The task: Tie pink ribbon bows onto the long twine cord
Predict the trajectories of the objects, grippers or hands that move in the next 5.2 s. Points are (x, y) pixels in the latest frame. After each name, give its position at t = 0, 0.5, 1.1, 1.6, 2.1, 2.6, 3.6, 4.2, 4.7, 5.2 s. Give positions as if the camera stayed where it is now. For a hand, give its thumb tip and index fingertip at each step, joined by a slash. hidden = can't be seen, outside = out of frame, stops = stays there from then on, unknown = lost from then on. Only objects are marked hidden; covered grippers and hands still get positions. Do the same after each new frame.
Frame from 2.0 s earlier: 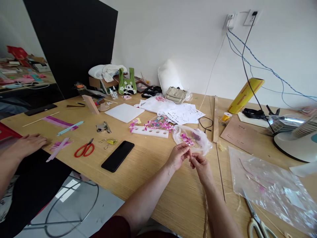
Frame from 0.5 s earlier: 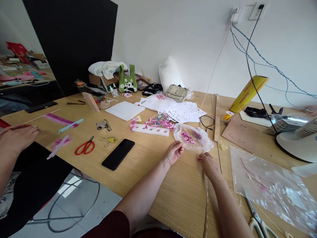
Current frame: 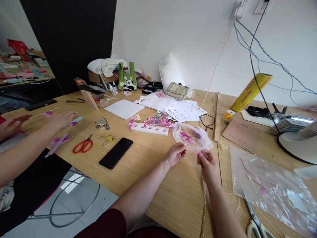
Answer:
long twine cord: (205, 195) (205, 199) (205, 202) stops
pink ribbon bow: (200, 153) (197, 154) hidden hidden hidden hidden (186, 150) stops
left hand: (185, 148)/(184, 147) (190, 153)/(189, 152) (191, 153)/(191, 153) (191, 154)/(190, 155) (192, 155)/(192, 155) (194, 156)/(194, 157) (189, 154)/(189, 154) (189, 155)/(189, 154) (188, 154)/(188, 153) (189, 155)/(190, 155)
right hand: (200, 154)/(201, 152) (197, 156)/(196, 149) (197, 156)/(193, 152) (195, 156)/(193, 152) (194, 156)/(193, 154) (194, 157)/(193, 154) (187, 158)/(188, 159) (190, 159)/(190, 160) (193, 160)/(193, 162) (191, 158)/(190, 155)

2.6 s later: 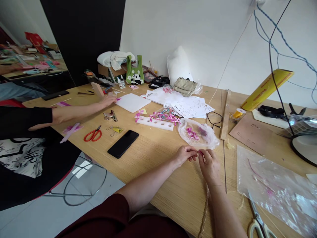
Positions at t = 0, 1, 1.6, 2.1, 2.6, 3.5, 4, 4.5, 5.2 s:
pink ribbon bow: hidden (192, 145) (192, 145) (193, 144) (193, 144) (193, 146) (190, 143) (192, 145) (188, 140)
left hand: (199, 152)/(199, 153) (195, 149)/(195, 150) (195, 150)/(194, 149) (194, 149)/(194, 149) (195, 151)/(196, 151) (196, 152)/(196, 153) (194, 150)/(193, 149) (195, 151)/(195, 150) (191, 147)/(190, 146)
right hand: (200, 153)/(199, 150) (193, 153)/(193, 155) (195, 155)/(195, 156) (198, 156)/(198, 158) (197, 154)/(195, 151) (197, 156)/(196, 157) (204, 155)/(204, 156) (195, 154)/(195, 155) (199, 155)/(200, 157)

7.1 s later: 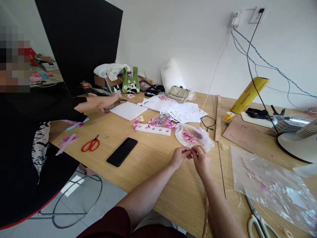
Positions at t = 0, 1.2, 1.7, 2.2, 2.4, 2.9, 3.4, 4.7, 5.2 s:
long twine cord: (207, 204) (205, 201) (206, 202) (207, 198) (207, 194) (206, 184) (206, 181) (207, 193) (207, 196)
pink ribbon bow: (191, 150) (186, 147) (186, 147) (187, 147) (182, 143) (181, 141) (181, 142) (188, 146) (188, 148)
left hand: (193, 151)/(193, 153) (190, 150)/(188, 151) (191, 151)/(189, 152) (191, 150)/(190, 151) (187, 145)/(186, 147) (184, 142)/(184, 145) (185, 142)/(185, 145) (191, 151)/(191, 152) (192, 152)/(191, 154)
right hand: (193, 149)/(190, 149) (189, 154)/(189, 157) (189, 155)/(189, 156) (197, 151)/(196, 150) (200, 149)/(198, 149) (192, 140)/(189, 140) unknown

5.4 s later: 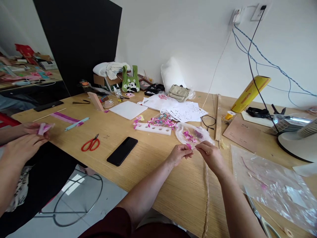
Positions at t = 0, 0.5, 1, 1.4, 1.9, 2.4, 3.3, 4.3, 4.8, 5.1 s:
long twine cord: (208, 195) (208, 195) (208, 196) (207, 194) (207, 195) (207, 194) (207, 197) (206, 208) stops
pink ribbon bow: (188, 146) (187, 144) (184, 142) (185, 143) (187, 144) (187, 144) (190, 154) (191, 150) (192, 149) (189, 144)
pink ribbon bow: (196, 149) (195, 148) (198, 150) (193, 149) (193, 150) (193, 149) (196, 152) (193, 151) (195, 150) (193, 143)
left hand: (193, 151)/(191, 153) (191, 148)/(190, 150) (188, 146)/(187, 146) (189, 147)/(188, 147) (190, 148)/(191, 149) (191, 149)/(191, 149) (194, 156)/(191, 158) (193, 150)/(191, 150) stops
right hand: (198, 148)/(195, 149) (195, 149)/(195, 145) (197, 151)/(196, 148) (192, 150)/(191, 148) (192, 150)/(192, 148) (193, 149)/(193, 147) (197, 154)/(196, 148) (192, 150)/(191, 149) stops

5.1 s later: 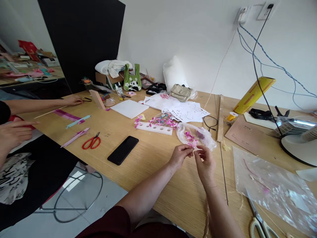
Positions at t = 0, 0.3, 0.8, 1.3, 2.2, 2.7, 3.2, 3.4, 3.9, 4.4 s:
long twine cord: (208, 208) (209, 200) (209, 201) (209, 200) (206, 212) (206, 209) (208, 210) (210, 198) (209, 187) (209, 187)
pink ribbon bow: (191, 145) (191, 146) (192, 147) (192, 148) (187, 145) (189, 147) (187, 147) (184, 143) (182, 141) (183, 141)
pink ribbon bow: (195, 143) (195, 145) (195, 146) (195, 147) (190, 144) (191, 147) (190, 146) (187, 143) (188, 139) (188, 139)
left hand: (194, 149)/(193, 150) (194, 150)/(194, 151) (195, 152)/(195, 153) (195, 151)/(194, 152) (191, 148)/(191, 147) (193, 149)/(191, 152) (193, 149)/(192, 152) (190, 145)/(190, 148) (187, 142)/(187, 145) (187, 142)/(187, 145)
right hand: (196, 151)/(197, 147) (197, 150)/(195, 148) (197, 151)/(196, 148) (197, 151)/(199, 146) (189, 151)/(188, 152) (189, 152)/(189, 154) (190, 152)/(188, 153) (193, 152)/(191, 152) unknown

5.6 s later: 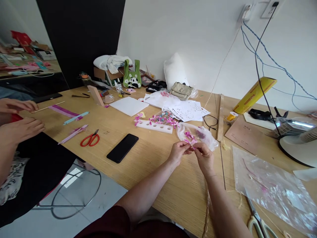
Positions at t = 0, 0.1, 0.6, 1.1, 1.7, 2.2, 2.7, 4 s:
long twine cord: (208, 202) (208, 201) (208, 202) (208, 202) (208, 203) (208, 207) (207, 210) (210, 191)
right hand: (195, 148)/(193, 148) (194, 148)/(193, 148) (195, 147)/(195, 146) (196, 146)/(194, 146) (196, 147)/(195, 147) (194, 148)/(194, 149) (189, 149)/(188, 152) unknown

